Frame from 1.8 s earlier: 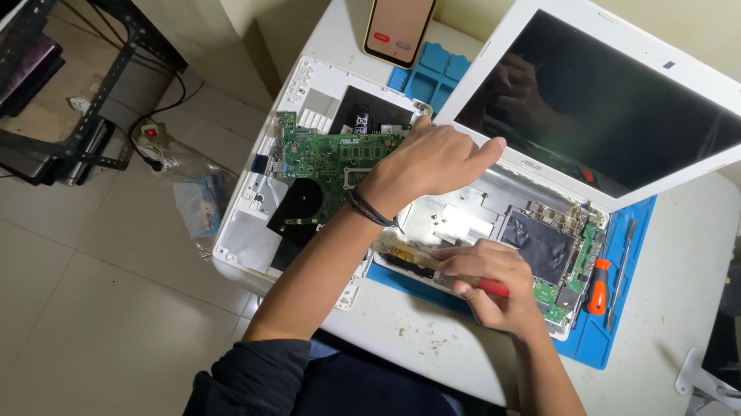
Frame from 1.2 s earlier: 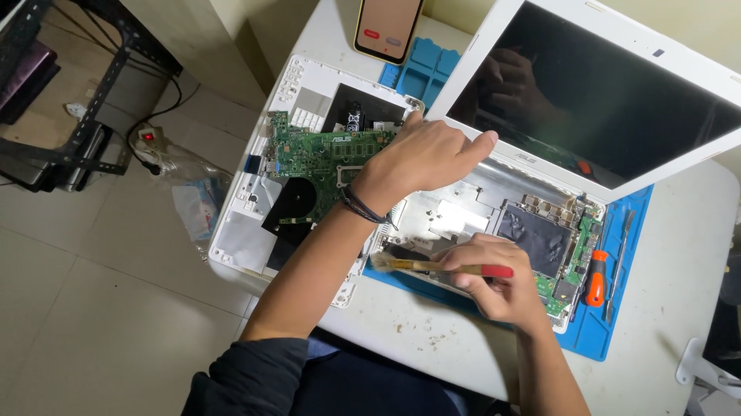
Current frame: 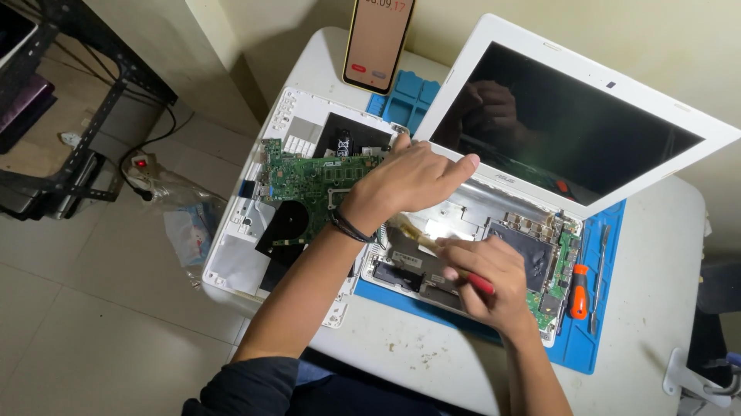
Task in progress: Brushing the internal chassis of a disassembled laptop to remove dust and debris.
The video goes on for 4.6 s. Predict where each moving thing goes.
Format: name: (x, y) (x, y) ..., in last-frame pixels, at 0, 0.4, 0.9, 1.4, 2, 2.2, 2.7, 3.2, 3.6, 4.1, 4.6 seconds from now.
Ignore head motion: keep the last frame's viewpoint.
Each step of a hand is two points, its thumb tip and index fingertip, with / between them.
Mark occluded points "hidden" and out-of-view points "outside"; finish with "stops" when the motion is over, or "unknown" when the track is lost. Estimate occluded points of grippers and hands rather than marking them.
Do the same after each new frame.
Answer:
wooden paintbrush with red handle tip: (443, 254) (448, 247) (450, 245) (453, 242) (464, 240) (476, 239) (466, 223) (468, 240) (440, 255) (455, 246) (459, 251)
left hand: (479, 160)/(434, 205) (475, 153)/(443, 182) (468, 144)/(431, 182) (449, 156)/(436, 177) (411, 181)/(444, 170) (410, 177)/(445, 160) (410, 176)/(439, 164) (412, 179)/(436, 170) (414, 178)/(439, 168) (417, 176)/(446, 165) (415, 177)/(447, 163)
right hand: (442, 267)/(437, 258) (453, 259)/(444, 249) (457, 256)/(445, 246) (456, 251)/(447, 240) (469, 248)/(460, 241) (483, 243)/(471, 239) (468, 234)/(462, 225) (472, 247)/(460, 240) (439, 262)/(432, 258) (458, 246)/(449, 241) (465, 245)/(456, 247)

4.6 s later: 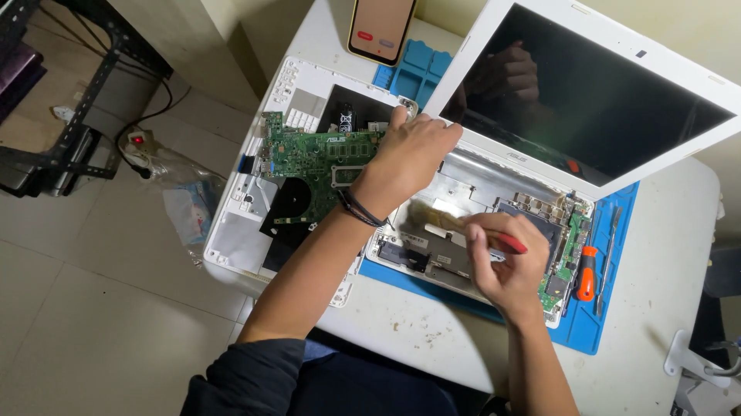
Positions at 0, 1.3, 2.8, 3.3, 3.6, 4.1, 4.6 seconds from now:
wooden paintbrush with red handle tip: (469, 230) (507, 231) (525, 233) (509, 239) (530, 241) (534, 239) (512, 244)
left hand: (423, 153)/(456, 140) (414, 166)/(446, 150) (418, 165)/(447, 149) (421, 164)/(448, 149) (419, 168)/(447, 152) (417, 167)/(444, 155) (418, 167)/(442, 159)
right hand: (476, 224)/(467, 226) (525, 223)/(511, 222) (538, 222)/(529, 227) (519, 229)/(509, 231) (536, 229)/(530, 234) (545, 230)/(539, 236) (525, 238)/(519, 232)

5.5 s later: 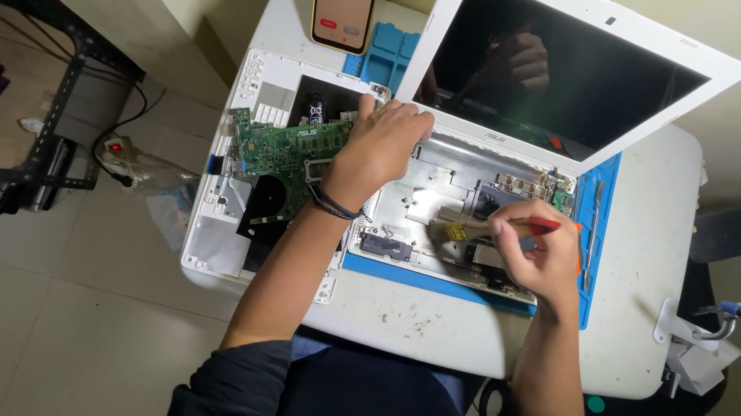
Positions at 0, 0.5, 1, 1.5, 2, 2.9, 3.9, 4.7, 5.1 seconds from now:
wooden paintbrush with red handle tip: (504, 229) (465, 231) (537, 205) (512, 201) (518, 212) (534, 221) (508, 223) (503, 226) (508, 223)
right hand: (497, 219)/(494, 221) (468, 222)/(465, 222) (551, 189)/(547, 198) (511, 198)/(505, 200) (520, 207)/(514, 211) (539, 213)/(531, 218) (507, 214)/(504, 220) (502, 219)/(493, 222) (515, 211)/(502, 219)

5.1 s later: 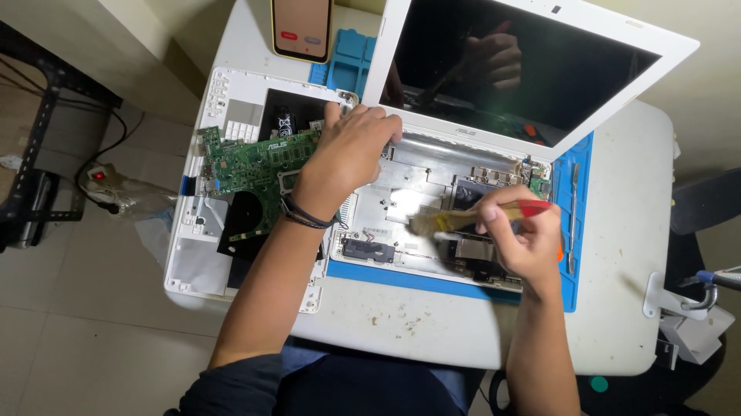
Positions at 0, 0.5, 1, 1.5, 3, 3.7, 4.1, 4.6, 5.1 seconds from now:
wooden paintbrush with red handle tip: (479, 216) (505, 210) (494, 224) (508, 231) (472, 272) (479, 216) (466, 215) (459, 218) (497, 192)
right hand: (485, 204)/(474, 213) (516, 195)/(505, 204) (490, 209)/(488, 221) (500, 222)/(505, 235) (455, 272)/(458, 275) (479, 207)/(473, 206) (470, 203)/(463, 205) (455, 210)/(453, 214) (494, 184)/(492, 187)

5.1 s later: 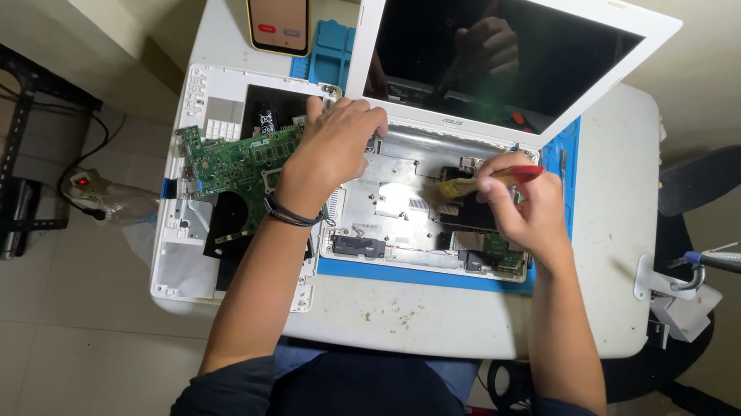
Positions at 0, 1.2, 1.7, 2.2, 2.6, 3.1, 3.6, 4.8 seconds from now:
wooden paintbrush with red handle tip: (486, 183) (463, 204) (403, 218) (457, 174) (459, 176) (451, 161) (390, 144) (381, 160)
left hand: (356, 158)/(379, 140) (358, 159)/(378, 139) (356, 150)/(381, 137) (356, 143)/(382, 137) (362, 188)/(390, 155) (387, 231)/(398, 211) (398, 226)/(396, 221) (403, 218)/(397, 224)
right hand: (483, 175)/(480, 177) (459, 215)/(454, 212) (401, 242)/(396, 225) (469, 173)/(457, 171) (471, 173)/(461, 172) (460, 161)/(452, 153) (384, 154)/(380, 147) (376, 168)/(371, 158)

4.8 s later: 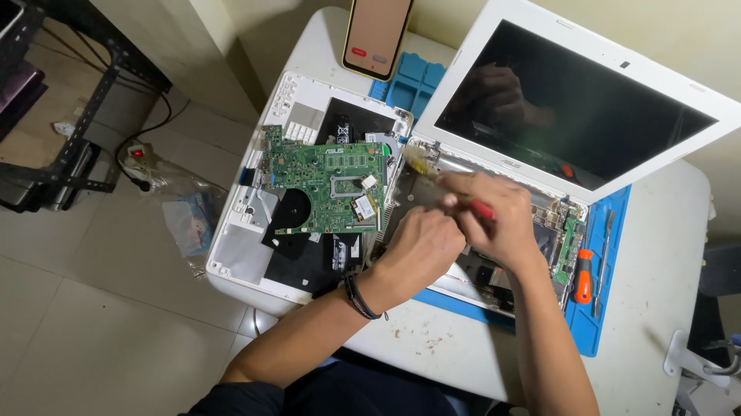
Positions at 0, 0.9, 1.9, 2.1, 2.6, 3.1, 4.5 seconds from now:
wooden paintbrush with red handle tip: (449, 187) (456, 192) (469, 192) (503, 207) (473, 195) (474, 202) (484, 213)
right hand: (443, 194)/(439, 184) (454, 191)/(449, 196) (475, 185)/(463, 182) (515, 191)/(499, 196) (484, 183)/(471, 186) (481, 188)/(468, 194) (487, 213)/(481, 212)

